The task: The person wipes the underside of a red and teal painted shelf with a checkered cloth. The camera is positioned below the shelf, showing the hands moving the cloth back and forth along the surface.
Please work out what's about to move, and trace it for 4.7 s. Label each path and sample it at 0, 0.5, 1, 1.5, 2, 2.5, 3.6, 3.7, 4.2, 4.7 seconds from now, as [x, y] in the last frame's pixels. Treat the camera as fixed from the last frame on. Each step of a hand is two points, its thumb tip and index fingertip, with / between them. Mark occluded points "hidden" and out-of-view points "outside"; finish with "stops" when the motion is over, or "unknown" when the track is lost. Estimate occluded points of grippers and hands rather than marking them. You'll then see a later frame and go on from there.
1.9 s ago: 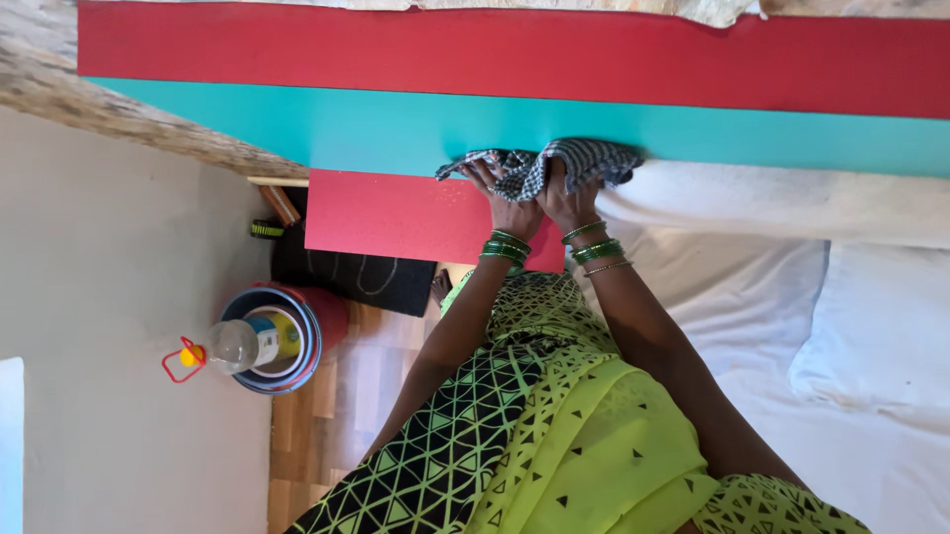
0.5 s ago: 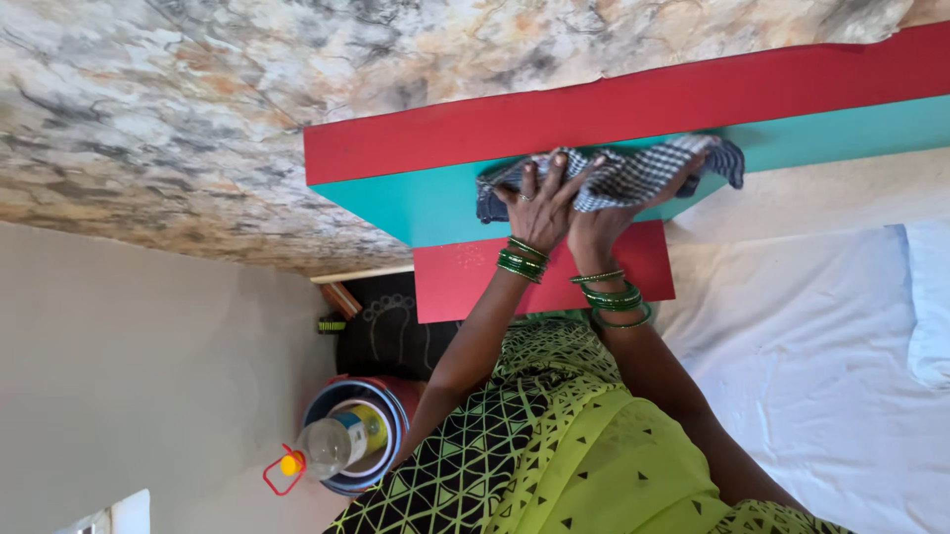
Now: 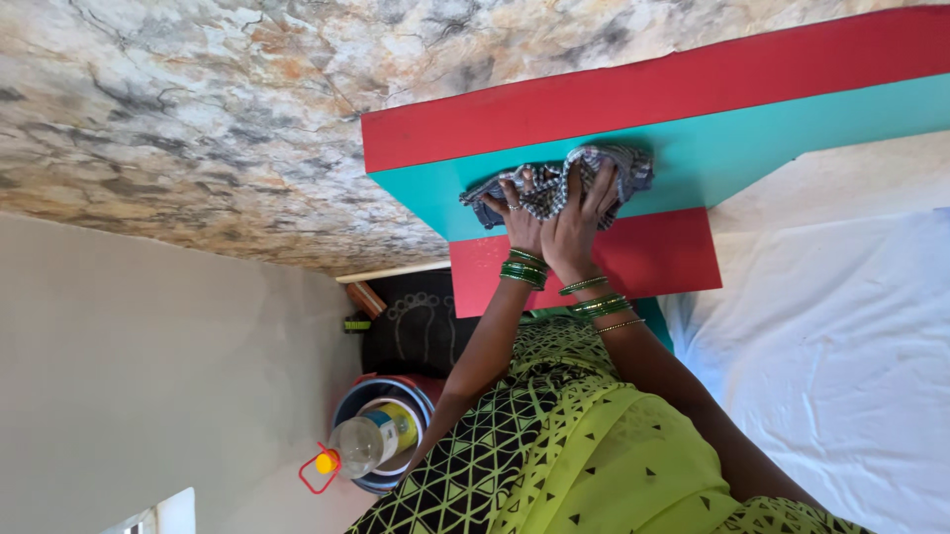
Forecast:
blue and white checkered cloth: [560, 182] [637, 201] [673, 220] [602, 208] [601, 200] [527, 218] [516, 257] [539, 245] [578, 214] [684, 212]
left hand: [566, 197]/[548, 168] [607, 232]/[608, 201] [653, 243]/[687, 214] [585, 221]/[570, 202] [576, 236]/[532, 215] [521, 263]/[460, 262] [512, 254]/[498, 245] [534, 250]/[521, 241] [576, 227]/[552, 208] [659, 221]/[610, 218]
right hand: [555, 200]/[582, 157] [648, 195]/[706, 193] [725, 200]/[692, 190] [624, 242]/[670, 191] [590, 214]/[613, 165] [468, 251]/[432, 249] [505, 266]/[466, 266] [527, 255]/[485, 255] [578, 215]/[530, 226] [677, 228]/[637, 221]

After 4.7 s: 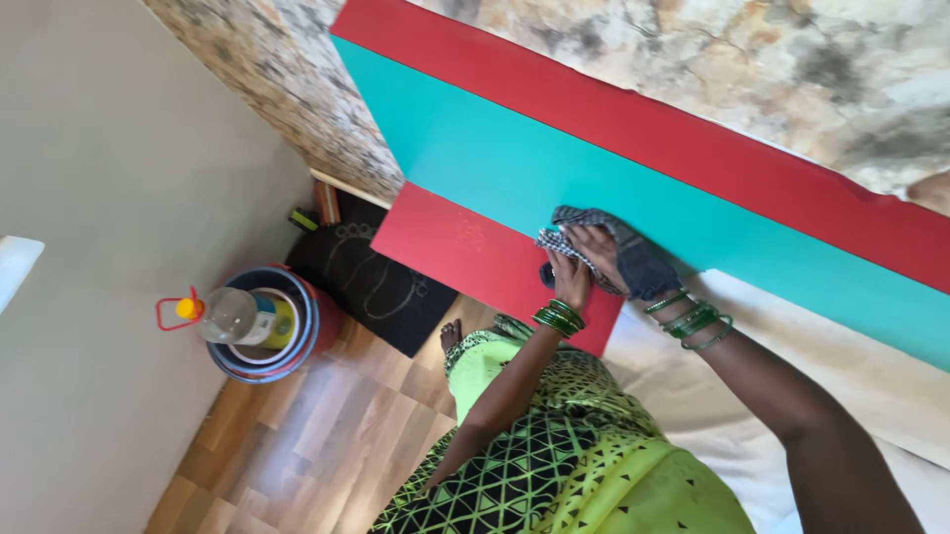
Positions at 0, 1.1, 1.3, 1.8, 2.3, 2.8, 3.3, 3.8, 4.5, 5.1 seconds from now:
blue and white checkered cloth: [606, 251] [532, 224] [539, 222] [450, 131] [441, 141] [492, 206] [570, 266] [636, 299] [561, 258] [518, 237]
left hand: [585, 251]/[551, 226] [514, 223]/[499, 188] [528, 222]/[498, 189] [435, 121]/[390, 94] [427, 166]/[413, 172] [497, 242]/[482, 216] [553, 275]/[557, 236] [612, 311]/[638, 285] [547, 261]/[558, 239] [495, 255]/[493, 227]
right hand: [590, 254]/[562, 224] [518, 220]/[501, 198] [540, 232]/[520, 207] [458, 136]/[431, 102] [390, 124]/[352, 82] [468, 202]/[458, 174] [563, 268]/[575, 255] [637, 292]/[666, 279] [558, 255]/[591, 243] [499, 239]/[511, 215]

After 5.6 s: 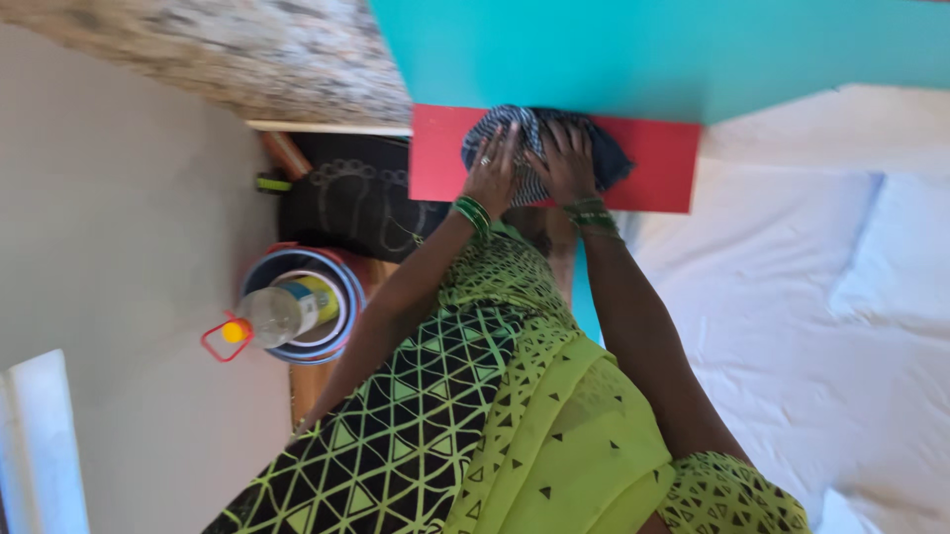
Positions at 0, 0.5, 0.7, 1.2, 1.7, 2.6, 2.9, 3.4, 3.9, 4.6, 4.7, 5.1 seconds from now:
blue and white checkered cloth: [539, 153] [625, 157] [619, 157] [600, 151] [538, 135] [420, 124] [427, 120] [520, 126] [617, 132] [535, 128] [513, 124] [472, 109]
left hand: [519, 173]/[517, 130] [590, 179]/[592, 135] [586, 177]/[592, 134] [583, 172]/[584, 128] [518, 166]/[515, 121] [404, 170]/[377, 153] [402, 177]/[385, 156] [498, 158]/[494, 121] [597, 162]/[610, 116] [518, 154]/[511, 105] [498, 147]/[487, 97] [458, 124]/[437, 75]
right hand: [528, 154]/[544, 125] [617, 148]/[659, 124] [611, 139]/[666, 120] [604, 137]/[658, 122] [535, 128]/[584, 108] [397, 147]/[383, 102] [398, 142]/[389, 89] [513, 134]/[509, 92] [618, 126]/[648, 96] [537, 126]/[574, 98] [517, 117]/[558, 92] [471, 122]/[503, 81]

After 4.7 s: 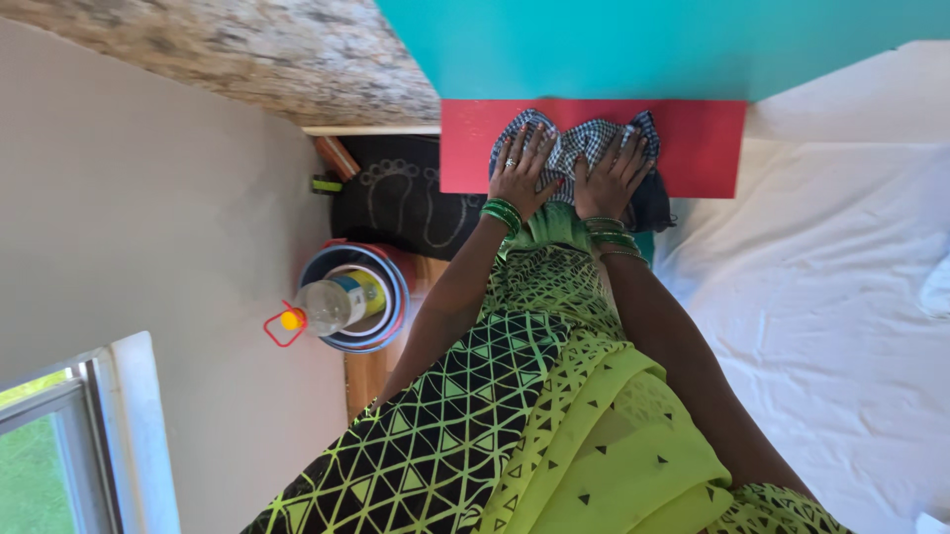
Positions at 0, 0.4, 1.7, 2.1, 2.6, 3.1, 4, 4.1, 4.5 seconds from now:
blue and white checkered cloth: [577, 160] [536, 146] [720, 198] [723, 185] [702, 207] [603, 198] [622, 213] [647, 212] [714, 199]
left hand: [561, 182]/[552, 134] [522, 160]/[503, 114] [679, 215]/[682, 174] [686, 199]/[686, 163] [666, 217]/[671, 176] [575, 216]/[565, 174] [599, 236]/[585, 189] [623, 237]/[611, 190] [692, 223]/[681, 176]
right hand: [581, 153]/[625, 129] [534, 158]/[569, 118] [693, 202]/[747, 175] [701, 183]/[759, 162] [686, 202]/[745, 187] [584, 202]/[629, 174] [608, 214]/[640, 176] [634, 208]/[663, 172] [703, 195]/[732, 165]

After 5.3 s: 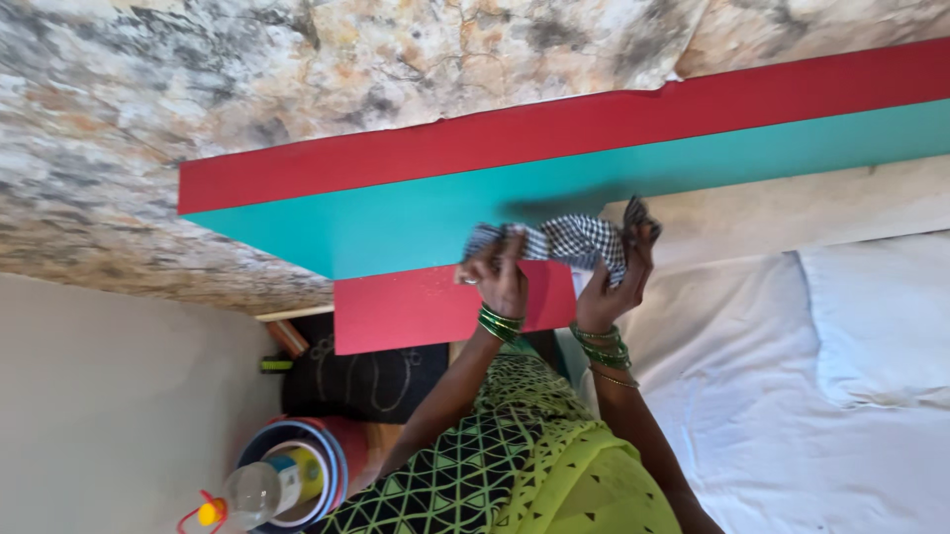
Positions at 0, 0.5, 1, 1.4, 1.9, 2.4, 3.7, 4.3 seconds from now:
blue and white checkered cloth: [564, 243] [591, 148] [642, 147] [545, 166] [562, 166] [498, 176] [236, 215] [134, 230]
left hand: [507, 254]/[520, 235] [580, 180]/[557, 121] [624, 157]/[605, 109] [522, 166]/[503, 126] [546, 175]/[532, 132] [480, 169]/[453, 130] [195, 212]/[145, 174] [108, 227]/[90, 196]
right hand: [607, 251]/[633, 235] [637, 140]/[669, 104] [686, 102]/[725, 78] [558, 137]/[593, 113] [580, 136]/[604, 110] [519, 148]/[551, 119] [287, 188]/[312, 165] [123, 220]/[127, 193]

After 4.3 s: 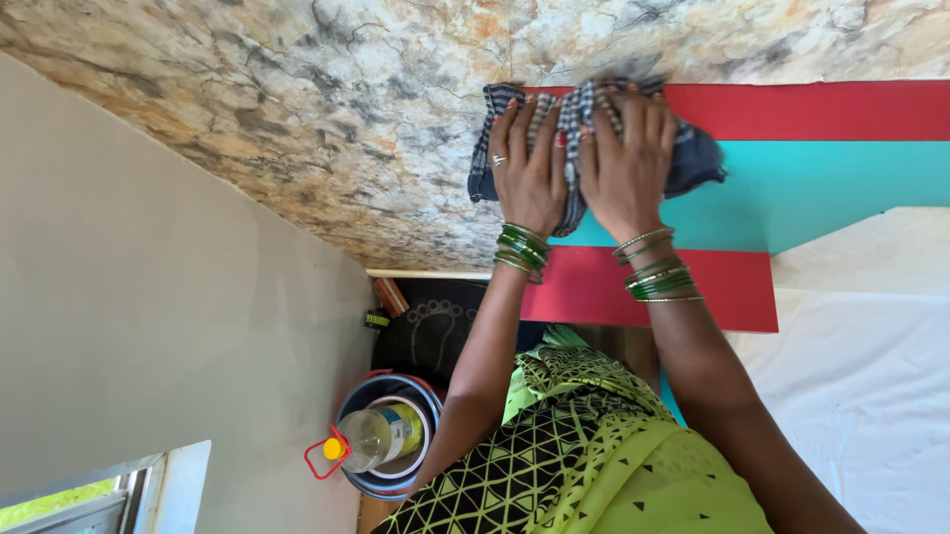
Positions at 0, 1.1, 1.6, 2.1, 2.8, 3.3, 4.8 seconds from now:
blue and white checkered cloth: [583, 145] [550, 213] [556, 186] [555, 214] [697, 197] [744, 238] outside
left hand: [559, 138]/[553, 105] [506, 215]/[508, 206] [508, 211]/[484, 183] [510, 231]/[482, 203] [624, 225]/[618, 200] [705, 264]/[714, 232] outside
right hand: [585, 133]/[598, 107] [520, 202]/[491, 180] [529, 194]/[510, 174] [544, 220]/[517, 206] [723, 204]/[781, 183] [775, 232]/[837, 239] outside

